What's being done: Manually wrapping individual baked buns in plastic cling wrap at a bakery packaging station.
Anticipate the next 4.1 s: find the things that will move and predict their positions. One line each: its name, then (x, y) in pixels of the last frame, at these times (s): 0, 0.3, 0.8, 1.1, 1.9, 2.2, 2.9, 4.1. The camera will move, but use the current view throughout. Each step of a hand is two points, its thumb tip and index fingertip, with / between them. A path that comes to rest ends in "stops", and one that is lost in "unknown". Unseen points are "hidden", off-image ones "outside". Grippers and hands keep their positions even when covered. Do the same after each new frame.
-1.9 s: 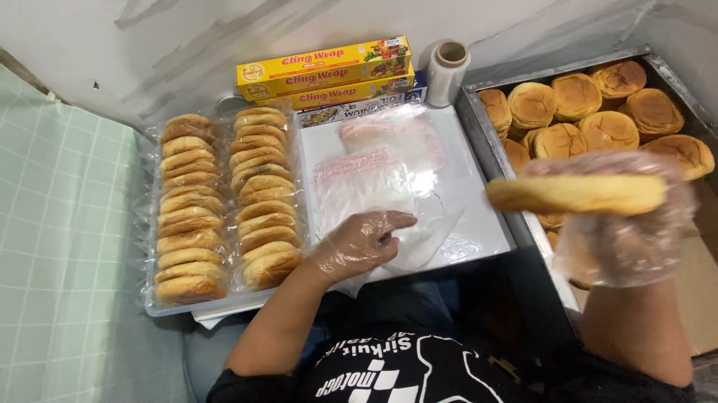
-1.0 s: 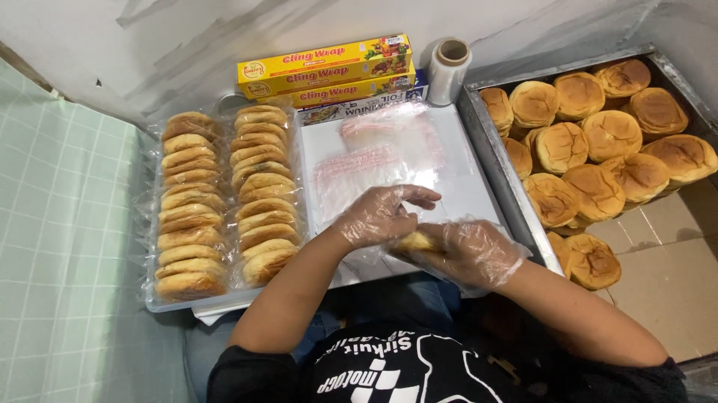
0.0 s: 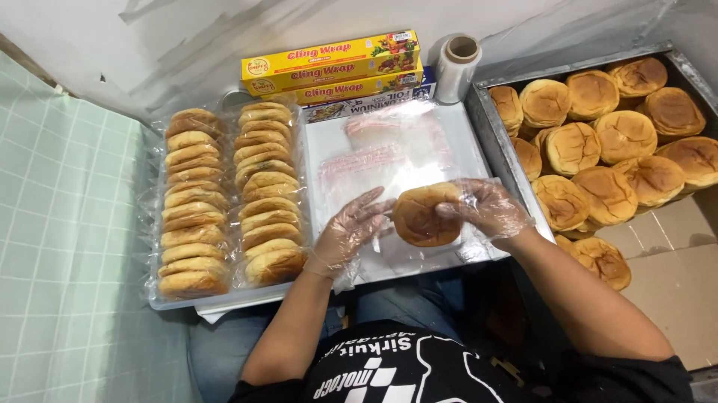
golden round bun: (426, 215) (420, 223) (405, 223) (402, 229) (401, 231) (399, 233) (391, 235) (401, 220)
clear plastic bag: (422, 216) (418, 223) (409, 226) (406, 230) (404, 232) (401, 235) (394, 236) (403, 213)
left hand: (382, 221)/(380, 187) (383, 222)/(380, 195) (389, 227)/(382, 190) (393, 227)/(387, 194) (389, 235)/(388, 211) (395, 235)/(396, 219) (398, 229)/(401, 230) (363, 233)/(360, 198)
right hand: (439, 213)/(435, 196) (434, 208)/(429, 196) (437, 219)/(426, 193) (434, 225)/(423, 206) (426, 237)/(414, 221) (428, 233)/(417, 219) (420, 230)/(418, 221) (443, 189)/(415, 184)

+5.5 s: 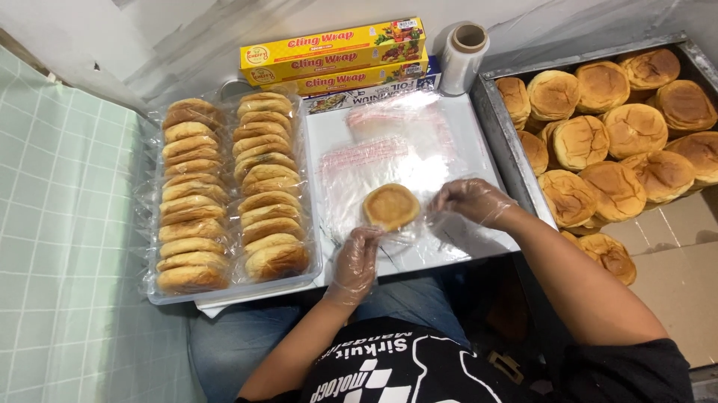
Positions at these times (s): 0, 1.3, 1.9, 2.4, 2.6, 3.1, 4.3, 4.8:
golden round bun: (390, 207) (393, 213) (393, 214) (386, 212) (383, 212) (409, 180) (389, 258) (388, 251)
clear plastic bag: (394, 215) (395, 216) (394, 216) (388, 216) (385, 215) (410, 183) (387, 253) (388, 248)
left hand: (377, 238)/(380, 237) (376, 236)/(369, 250) (376, 235)/(366, 246) (369, 230)/(366, 242) (365, 230)/(364, 235) (370, 231)/(342, 210) (393, 253)/(388, 252) (392, 246)/(390, 250)
right hand: (441, 209)/(435, 213) (431, 201)/(434, 205) (438, 179)/(444, 171) (397, 243)/(383, 219) (397, 236)/(383, 215) (423, 199)/(425, 193) (422, 192)/(414, 184) (424, 191)/(419, 178)

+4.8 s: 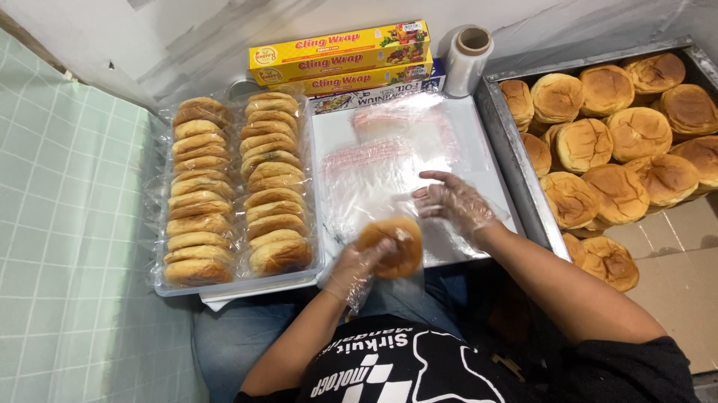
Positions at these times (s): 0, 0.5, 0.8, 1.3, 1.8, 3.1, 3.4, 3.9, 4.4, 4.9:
golden round bun: (389, 246) (365, 228) (385, 235) (394, 278) (205, 142) (193, 115) stops
clear plastic bag: (389, 243) (366, 227) (384, 234) (395, 280) (209, 142) (193, 115) stops
clear plastic bag: hidden hidden hidden hidden (374, 191) (374, 191) (374, 191) (373, 186) (373, 186) (391, 184)
left hand: (394, 240)/(392, 245) (361, 219)/(365, 223) (387, 234)/(383, 227) (383, 275)/(386, 239) (202, 143)/(177, 135) (336, 246)/(323, 212) (393, 235)/(392, 218) (381, 229)/(376, 212) (387, 232)/(377, 214) (386, 232)/(353, 199)
right hand: (426, 187)/(421, 174) (401, 255)/(399, 233) (400, 251)/(396, 223) (408, 273)/(385, 209) (448, 176)/(439, 159) (436, 191)/(432, 181) (412, 224)/(401, 209) (414, 226)/(406, 207) (416, 222)/(403, 210) (430, 168)/(421, 168)

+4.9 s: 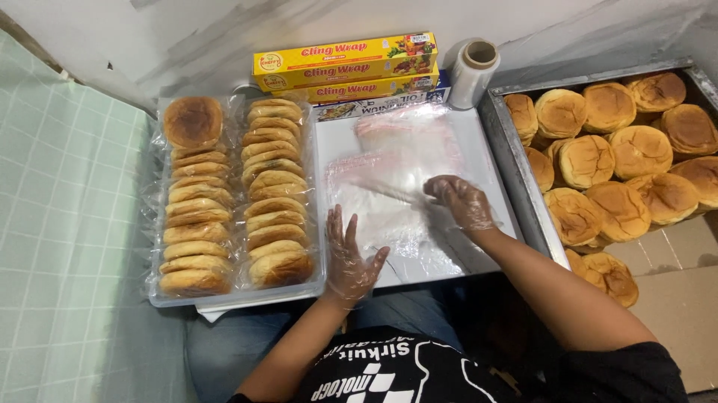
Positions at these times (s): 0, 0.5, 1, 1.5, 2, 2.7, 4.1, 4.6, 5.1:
clear plastic bag: (393, 196) (385, 241) (391, 242) (381, 238) (382, 241) (393, 243) (388, 236) (396, 238) (397, 238)
left hand: (387, 245)/(355, 212) (316, 255)/(359, 209) (379, 260)/(377, 220) (389, 274)/(391, 240) (395, 247)/(408, 239) (412, 269)/(418, 256) (421, 275)/(426, 255) (361, 244)/(364, 217) (362, 245)/(368, 217)
right hand: (432, 181)/(423, 179) (407, 279)/(398, 271) (401, 248)/(395, 219) (400, 255)/(392, 238) (396, 265)/(394, 256) (412, 286)/(411, 273) (406, 284)/(387, 250) (688, 130)/(678, 117) (612, 276)/(611, 259)

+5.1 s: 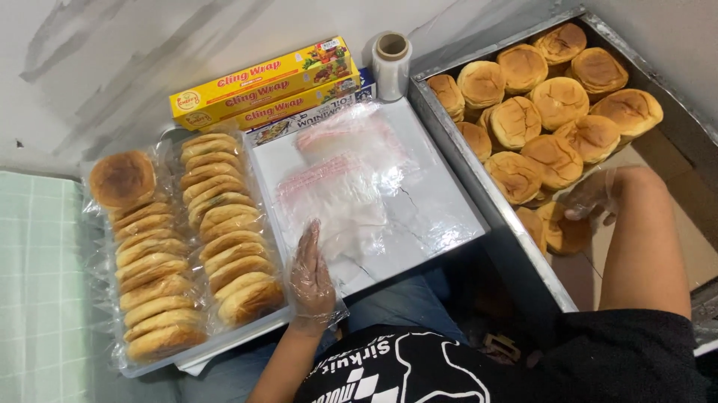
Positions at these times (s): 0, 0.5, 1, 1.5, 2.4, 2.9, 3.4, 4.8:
golden round bun: (565, 227) (571, 222) (527, 218) (364, 261) (356, 223) (356, 256) (355, 250) (328, 244)
clear plastic bag: (348, 241) (347, 240) (348, 236) (347, 236) (355, 227) (361, 244) (361, 242) (334, 237)
left hand: (317, 256)/(316, 227) (318, 255)/(314, 226) (323, 248)/(315, 222) (327, 252)/(321, 224) (422, 324)/(402, 271) (326, 249)/(321, 229) (328, 255)/(326, 231) (309, 242)/(317, 224)
right hand: (561, 220)/(559, 204) (672, 211)/(652, 185) (563, 197)/(533, 173) (383, 244)/(373, 226) (374, 229)/(363, 199) (371, 251)/(355, 220) (380, 238)/(360, 214) (361, 254)/(350, 210)

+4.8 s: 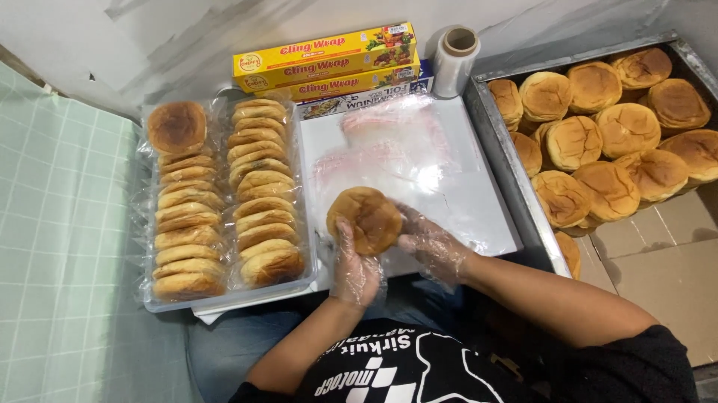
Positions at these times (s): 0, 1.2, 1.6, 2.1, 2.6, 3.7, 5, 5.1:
golden round bun: (363, 221) (388, 221) (372, 195) (380, 216) (379, 218) (380, 218) (392, 190) (400, 186)
clear plastic bag: (366, 218) (388, 221) (376, 205) (382, 221) (381, 220) (381, 221) (392, 192) (397, 188)
left hand: (341, 218)/(350, 203) (353, 228)/(358, 225) (347, 231)/(356, 231) (373, 260)/(369, 260) (361, 248)/(356, 260) (394, 263)/(390, 234) (392, 235)/(356, 201) (389, 241)/(329, 202)
right hand: (391, 238)/(386, 196) (416, 206)/(415, 202) (422, 203)/(422, 206) (426, 233)/(420, 235) (418, 211)/(418, 214) (408, 209)/(410, 206) (395, 203)/(380, 177) (413, 195)/(412, 174)

